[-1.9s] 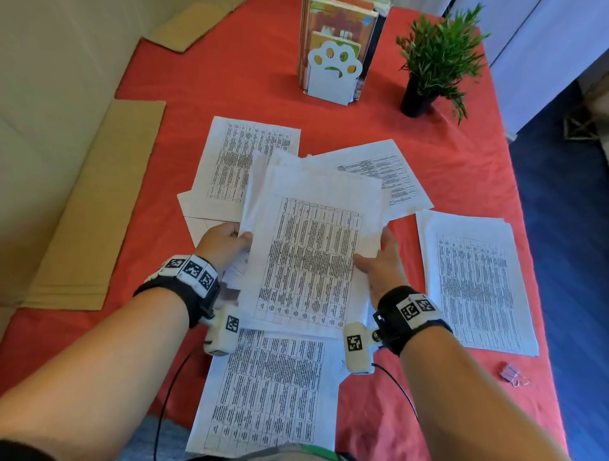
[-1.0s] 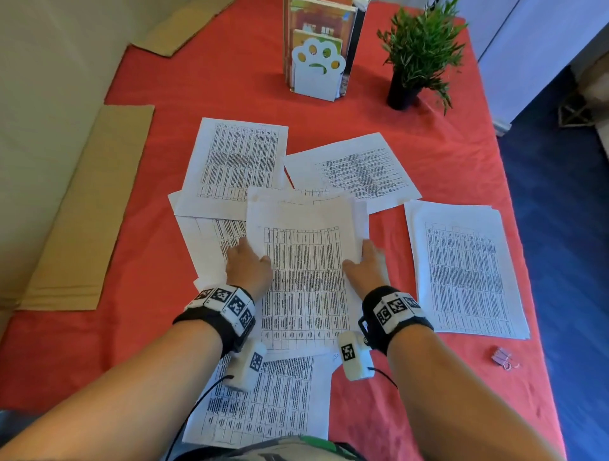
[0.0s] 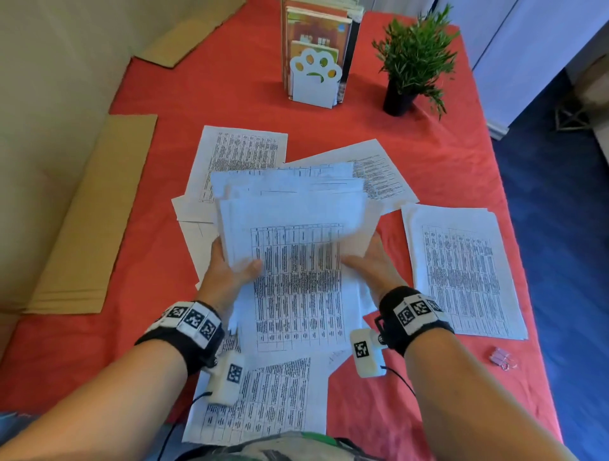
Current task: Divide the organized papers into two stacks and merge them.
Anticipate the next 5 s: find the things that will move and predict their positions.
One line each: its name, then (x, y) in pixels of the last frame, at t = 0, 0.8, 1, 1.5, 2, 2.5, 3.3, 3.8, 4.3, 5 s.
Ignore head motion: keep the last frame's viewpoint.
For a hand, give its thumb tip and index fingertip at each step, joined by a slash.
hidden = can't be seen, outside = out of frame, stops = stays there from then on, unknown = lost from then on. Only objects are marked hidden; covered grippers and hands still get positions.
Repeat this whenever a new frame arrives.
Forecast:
thick stack of printed papers: (297, 266) (340, 269) (342, 262) (320, 275) (320, 233) (308, 289) (292, 288) (251, 276) (256, 272) (278, 277)
printed paper sheet: (240, 157) (238, 174) (237, 176) (254, 199) (211, 155) (230, 289) hidden hidden hidden hidden
printed paper sheet: (198, 233) (198, 233) (198, 233) (198, 233) (198, 233) (198, 233) (198, 233) (198, 233) (260, 190) hidden
left hand: (266, 261)/(237, 233) (246, 227)/(233, 213) (243, 225)/(235, 211) (233, 249)/(221, 221) (161, 195)/(173, 173) (228, 310)/(229, 302) (225, 292)/(219, 248) (211, 275)/(196, 261) (211, 265)/(210, 258) (251, 263)/(237, 252)
right hand: (337, 259)/(354, 238) (382, 267)/(385, 255) (379, 262)/(385, 252) (361, 269)/(365, 261) (354, 238)/(370, 237) (352, 281)/(355, 274) (330, 280)/(335, 274) (345, 264)/(338, 249) (334, 279)/(320, 264) (318, 276)/(319, 253)

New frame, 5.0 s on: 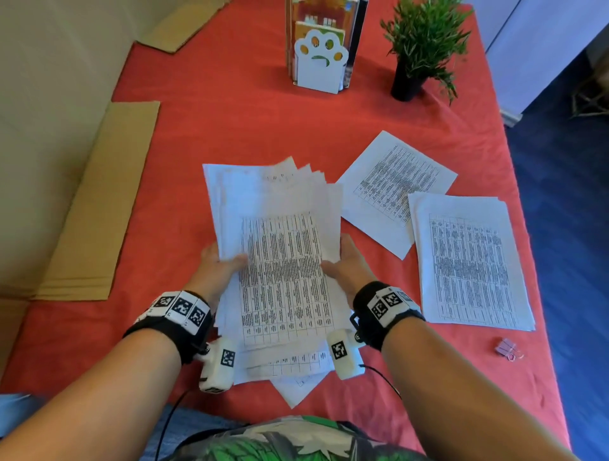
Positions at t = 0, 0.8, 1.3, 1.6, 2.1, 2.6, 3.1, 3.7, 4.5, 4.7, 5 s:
thick stack of printed papers: (282, 266) (271, 279) (282, 289) (292, 301) (299, 289) (313, 176) (326, 203) (326, 207) (328, 218) (331, 230) (337, 226)
printed paper sheet: (393, 188) (355, 184) (281, 285) hidden hidden hidden hidden hidden hidden hidden hidden
left hand: (254, 251)/(240, 241) (239, 264)/(223, 245) (243, 280)/(234, 267) (249, 307)/(241, 297) (257, 284)/(224, 251) (260, 209)/(235, 166) (291, 219)/(252, 181) (280, 199)/(238, 157) (289, 207)/(254, 177) (234, 142)/(232, 147) (246, 132)/(245, 128)
right hand: (322, 266)/(323, 242) (346, 245)/(331, 224) (365, 283)/(360, 272) (345, 292)/(354, 291) (354, 300)/(355, 263) (373, 230)/(374, 197) (380, 252)/(400, 202) (402, 210)/(441, 120) (382, 257)/(380, 210) (383, 257)/(388, 222) (384, 242)/(407, 191)

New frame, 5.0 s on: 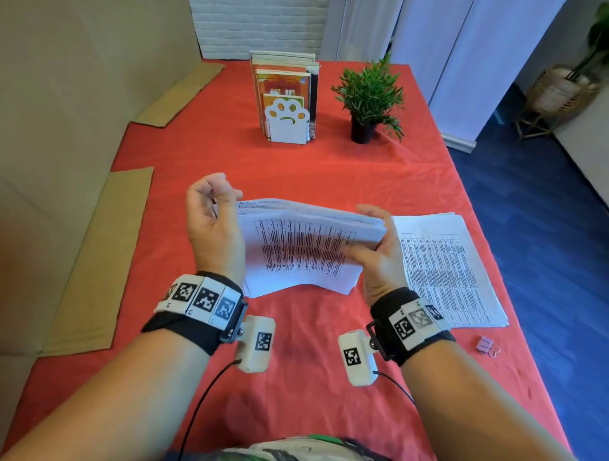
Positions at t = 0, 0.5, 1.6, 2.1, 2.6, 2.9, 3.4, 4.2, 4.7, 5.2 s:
thick stack of printed papers: (304, 245) (298, 241) (305, 234) (332, 280) (335, 296) (335, 297) (335, 297) (331, 299) (319, 300) (314, 298)
thinner stack of printed papers: (445, 269) (445, 269) (445, 269) (445, 269) (445, 269) (438, 267) (436, 268) (428, 247) (326, 295) hidden
left hand: (225, 182)/(224, 179) (258, 247)/(239, 213) (264, 259)/(259, 237) (296, 293)/(294, 278) (302, 303)/(296, 298) (303, 304)/(295, 299) (301, 305)/(296, 297) (291, 306)/(289, 300) (275, 292)/(276, 297) (271, 295)/(269, 290)
right hand: (347, 255)/(356, 212) (364, 238)/(355, 196) (337, 271)/(338, 242) (389, 280)/(387, 270) (475, 296)/(499, 289) (469, 294)/(501, 280) (460, 296)/(494, 286) (466, 254)/(466, 244) (362, 301)/(367, 290) (364, 298)/(368, 285)

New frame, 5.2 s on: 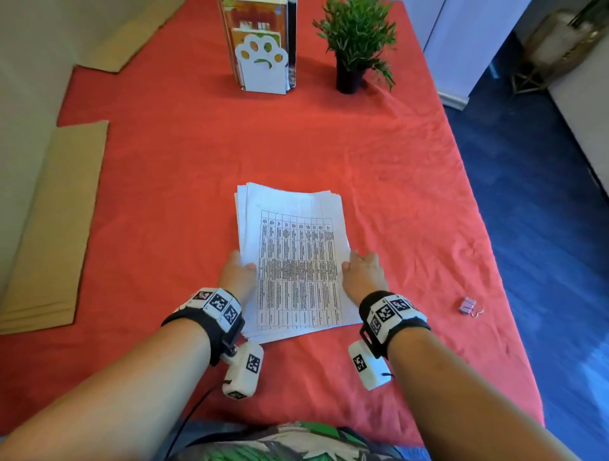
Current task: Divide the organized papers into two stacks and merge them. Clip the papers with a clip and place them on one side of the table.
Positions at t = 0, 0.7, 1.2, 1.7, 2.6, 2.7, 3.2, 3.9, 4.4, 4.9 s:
thick stack of printed papers: (295, 264) (299, 206) (295, 214) (298, 187) (286, 205) (286, 204) (295, 212) (308, 296) stops
pink binder clip: (468, 306) (468, 306) (468, 306) (468, 306) (468, 306) (468, 306) (468, 306) (468, 306) (406, 275) (342, 243)
left hand: (247, 262)/(246, 258) (254, 221)/(232, 186) (238, 195)/(204, 152) (239, 175)/(221, 149) (243, 212)/(217, 189) (244, 212)/(215, 190) (249, 225)/(230, 202) (273, 282)/(262, 263) stops
right hand: (347, 263)/(352, 250) (355, 219)/(374, 181) (365, 214)/(371, 151) (352, 194)/(366, 156) (318, 212)/(324, 200) (319, 212)/(319, 200) (322, 226)/(326, 210) (384, 278)/(380, 267) (470, 303)/(479, 309) (355, 242)/(354, 249)

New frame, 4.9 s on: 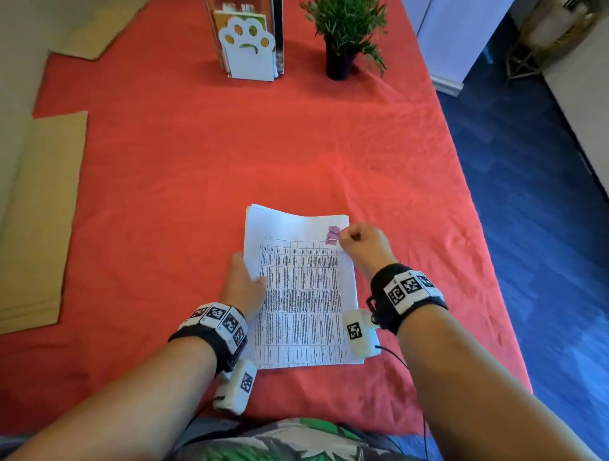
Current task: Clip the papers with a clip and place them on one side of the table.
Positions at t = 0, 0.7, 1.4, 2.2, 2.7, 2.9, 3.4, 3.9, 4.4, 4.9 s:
thick stack of printed papers: (301, 287) (293, 291) (292, 289) (290, 289) (293, 284) (292, 279) (290, 216) (306, 187) (303, 166) (268, 139)
pink binder clip: (333, 235) (300, 253) (304, 210) (286, 210) (298, 210) (299, 205) (265, 126) (301, 98) (297, 89) (269, 61)
left hand: (262, 279)/(251, 255) (255, 225)/(258, 203) (256, 216)/(262, 209) (252, 216)/(258, 207) (257, 213)/(264, 202) (256, 207)/(262, 196) (208, 136)/(204, 109) (264, 207)/(251, 181) (258, 206)/(253, 191) (265, 193)/(263, 179)
right hand: (347, 234)/(345, 241) (307, 245)/(301, 252) (313, 205)/(305, 201) (294, 202)/(292, 191) (299, 219)/(298, 192) (296, 210)/(298, 172) (341, 235)/(338, 221) (356, 204)/(356, 193) (362, 203)/(352, 200) (337, 188)/(329, 188)

